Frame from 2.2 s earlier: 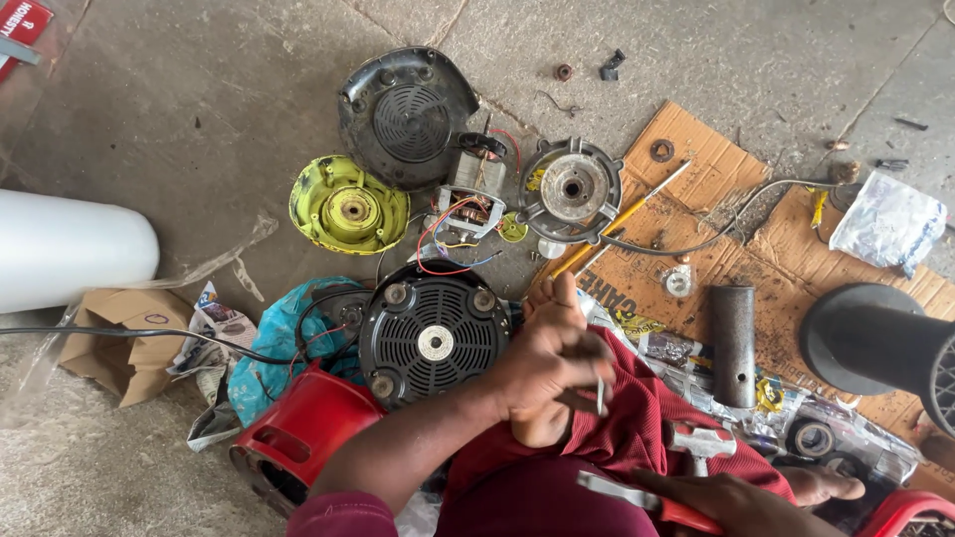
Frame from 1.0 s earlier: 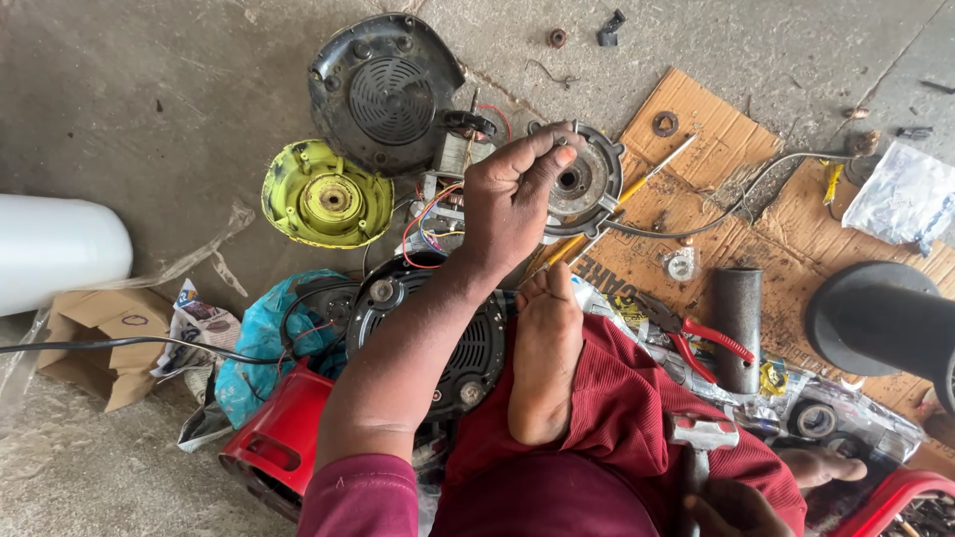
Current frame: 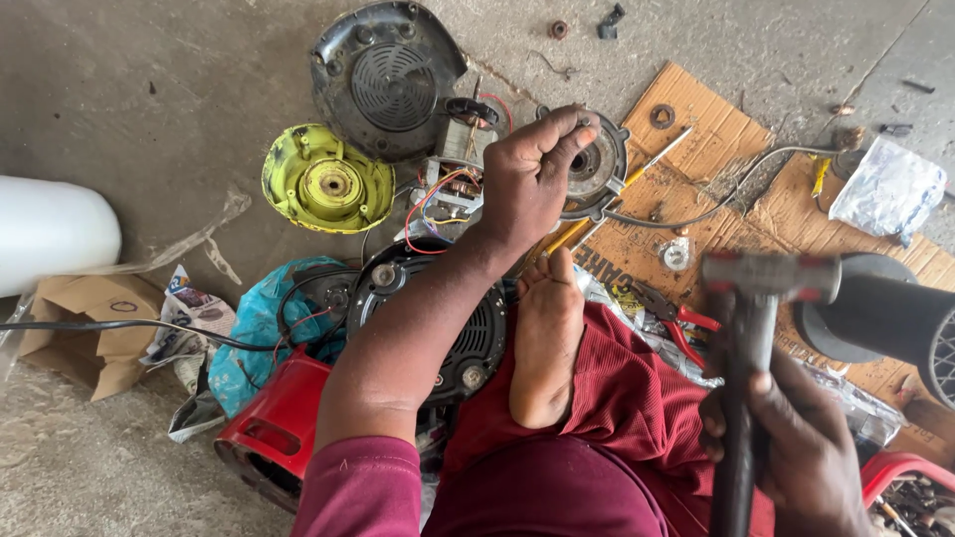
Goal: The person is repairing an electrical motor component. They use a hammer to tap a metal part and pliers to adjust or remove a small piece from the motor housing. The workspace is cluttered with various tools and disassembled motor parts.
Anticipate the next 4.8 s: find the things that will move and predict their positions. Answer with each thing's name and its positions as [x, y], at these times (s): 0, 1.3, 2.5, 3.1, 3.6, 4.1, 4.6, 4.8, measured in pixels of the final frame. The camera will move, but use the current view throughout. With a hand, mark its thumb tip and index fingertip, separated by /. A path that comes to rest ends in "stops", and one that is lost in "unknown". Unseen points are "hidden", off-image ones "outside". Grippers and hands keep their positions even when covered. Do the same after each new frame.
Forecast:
steel hammer with dark handle: [749, 351] [678, 213] [660, 216] [651, 208] [653, 225] [644, 235] [680, 209] [648, 244]
right hand: [755, 371]/[721, 344] [664, 236]/[706, 155] [645, 242]/[679, 165] [636, 232]/[666, 161] [644, 230]/[672, 157] [633, 239]/[665, 168] [649, 232]/[692, 156] [632, 229]/[665, 158]

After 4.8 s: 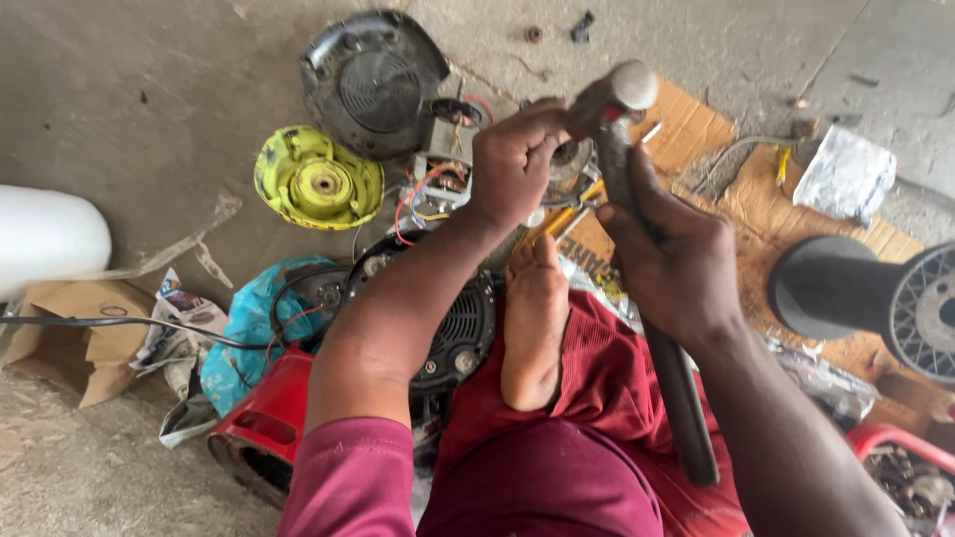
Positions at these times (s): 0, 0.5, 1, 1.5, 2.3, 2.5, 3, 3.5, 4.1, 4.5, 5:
steel hammer with dark handle: [630, 216] [626, 178] [540, 183] [554, 226] [610, 378] [705, 446] [661, 494] [664, 496] outside stops
grey metal motor housing: [567, 161] [555, 139] [552, 138] [552, 142] [533, 147] [519, 179] [581, 258] [571, 250] [550, 318] [546, 328] [586, 346]
left hand: [560, 122]/[573, 104] [591, 166]/[545, 77] [591, 163]/[536, 76] [591, 155]/[529, 64] [579, 157]/[535, 61] [436, 126]/[464, 90] [479, 192]/[536, 176] [462, 204]/[537, 194] [471, 240]/[541, 241] [474, 269]/[524, 274] [570, 416]/[564, 286]
right hand: [614, 206]/[641, 140] [644, 202]/[685, 131] [602, 192]/[630, 124] [601, 205]/[625, 138] [692, 317]/[728, 254] [707, 403]/[716, 364] [650, 467]/[646, 428] [641, 455]/[634, 431] [723, 429]/[723, 404] [605, 433]/[628, 353] [575, 406]/[578, 376]

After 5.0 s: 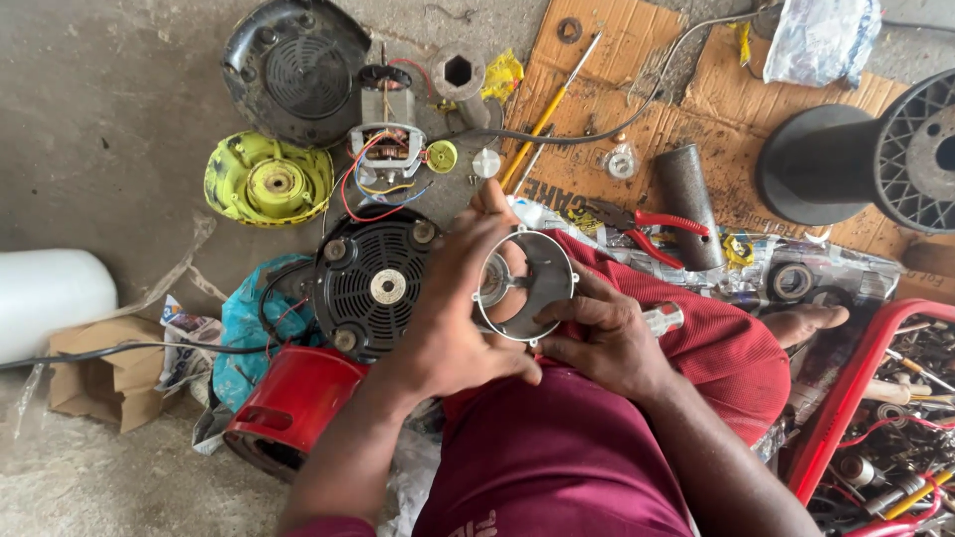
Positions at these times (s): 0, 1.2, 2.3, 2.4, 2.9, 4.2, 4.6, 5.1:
red-handled pliers: [637, 224] [910, 266] [592, 272] [577, 268] [543, 273] [533, 273] [555, 265] [699, 243]
grey metal motor housing: [522, 285] [478, 277] [525, 278] [524, 276] [506, 273] [495, 277] [504, 276] [498, 270]
left hand: [529, 361]/[482, 229] [494, 326]/[466, 227] [537, 319]/[505, 228] [536, 322]/[506, 230] [535, 318]/[489, 225] [525, 321]/[471, 227] [530, 326]/[481, 232] [524, 302]/[468, 215]
right hand: [545, 352]/[542, 322] outside [612, 297]/[642, 257] [587, 285]/[609, 247] [567, 278]/[581, 237] [562, 279]/[559, 255] [549, 277]/[546, 247] [761, 239]/[782, 216]

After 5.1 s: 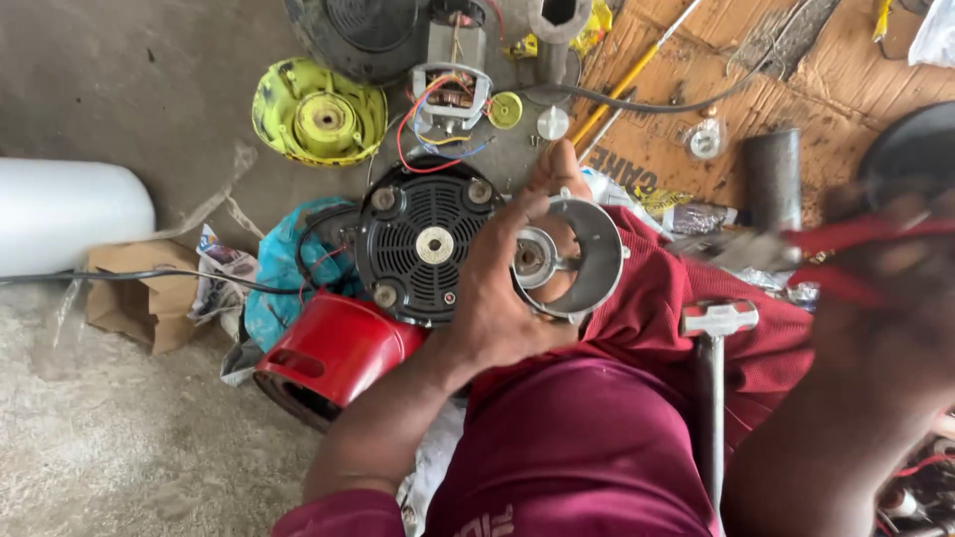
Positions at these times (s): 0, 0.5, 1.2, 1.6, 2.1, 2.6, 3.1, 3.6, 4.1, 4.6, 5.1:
red-handled pliers: [798, 251] [768, 230] outside outside [740, 257] outside [667, 277] [638, 272] [656, 282] [909, 239] [773, 217]
grey metal motor housing: [564, 257] [517, 190] [518, 215] [537, 248] [526, 254] [536, 240] [525, 244] [544, 249] [569, 249] [541, 225] [530, 216]
left hand: [585, 293]/[542, 193] [439, 186]/[482, 146] [494, 254]/[488, 197] [527, 292]/[527, 206] [524, 317]/[513, 211] [536, 308]/[479, 196] [535, 305]/[470, 200] [555, 334]/[487, 200] [585, 314]/[524, 198] [552, 288]/[490, 177] [535, 278]/[485, 168]
right hand: [882, 258]/[917, 234] [814, 222]/[852, 219] outside outside [747, 306]/[731, 295] outside [653, 330]/[660, 301] [621, 316]/[656, 253] [643, 349]/[648, 318] [836, 294]/[832, 298] [763, 257]/[777, 247]

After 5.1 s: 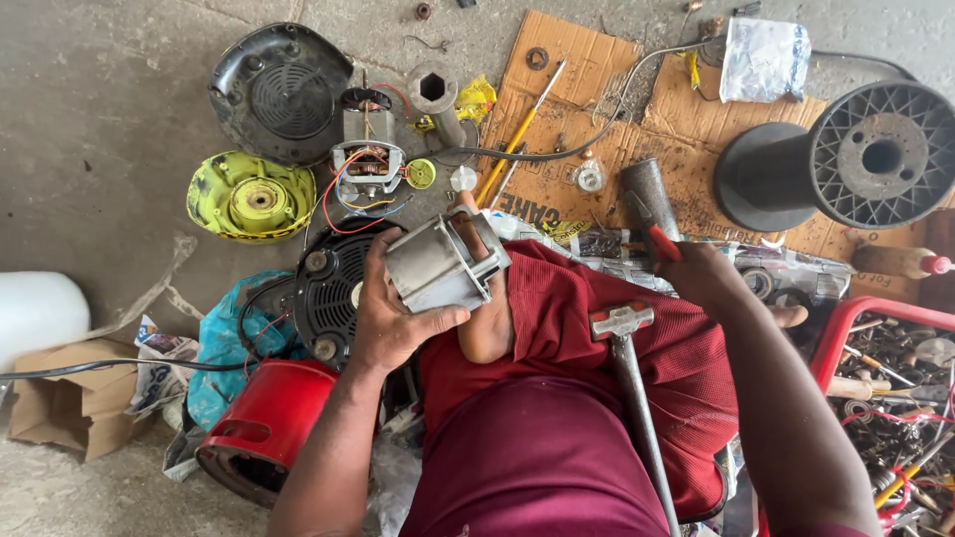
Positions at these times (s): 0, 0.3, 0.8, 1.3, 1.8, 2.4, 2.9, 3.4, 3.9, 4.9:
red-handled pliers: [658, 239] [658, 271] [651, 290] stops
grey metal motor housing: [445, 263] [437, 252] [598, 292] [635, 343] [494, 162] [407, 127] [410, 132] [406, 124] [407, 114] [416, 108]
left hand: [457, 313]/[401, 230] [401, 289]/[396, 225] [529, 351]/[488, 243] [521, 346]/[514, 245] [474, 233]/[395, 122] [451, 170]/[373, 109] [452, 171]/[380, 113] [451, 171]/[377, 109] [456, 168]/[380, 111] [438, 298]/[415, 258]
right hand: [657, 271]/[667, 262] [667, 287]/[668, 275] [560, 346]/[585, 251] [573, 397]/[578, 281] [698, 333]/[702, 289] [717, 330]/[704, 297] [718, 330]/[706, 301] [711, 299]/[694, 282] [717, 299]/[698, 285] [602, 229]/[599, 219]

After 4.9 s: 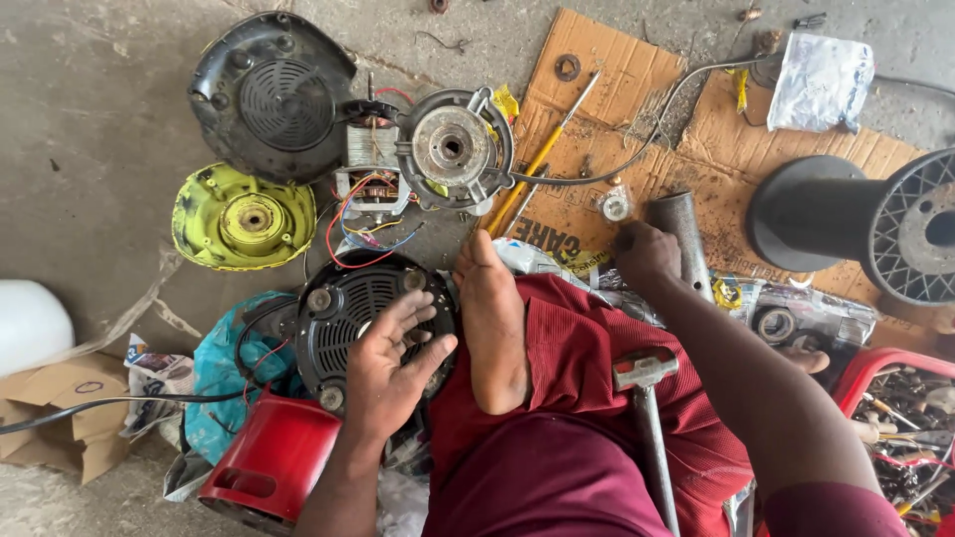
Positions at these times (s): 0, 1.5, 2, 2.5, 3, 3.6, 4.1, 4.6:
steel hammer with dark handle: [651, 425] [651, 425] [651, 425] [651, 425] [648, 412] [595, 287] [491, 227] [516, 209]
small metal punch pin: hidden [545, 295] [442, 112] [449, 108] [464, 105] [471, 105] [467, 102] [464, 98]
left hand: [451, 342]/[425, 292] [529, 284]/[542, 272] [445, 118]/[446, 100] [456, 119]/[455, 105] [463, 116]/[464, 101] [464, 113]/[463, 98] [464, 115]/[464, 103] [461, 115]/[456, 103]
right hand: [617, 248]/[614, 237] [707, 333]/[707, 309] [709, 397]/[700, 382] [677, 425]/[672, 405] [636, 432]/[668, 405] [599, 284]/[611, 225] [509, 230]/[525, 148] [537, 223]/[555, 131]

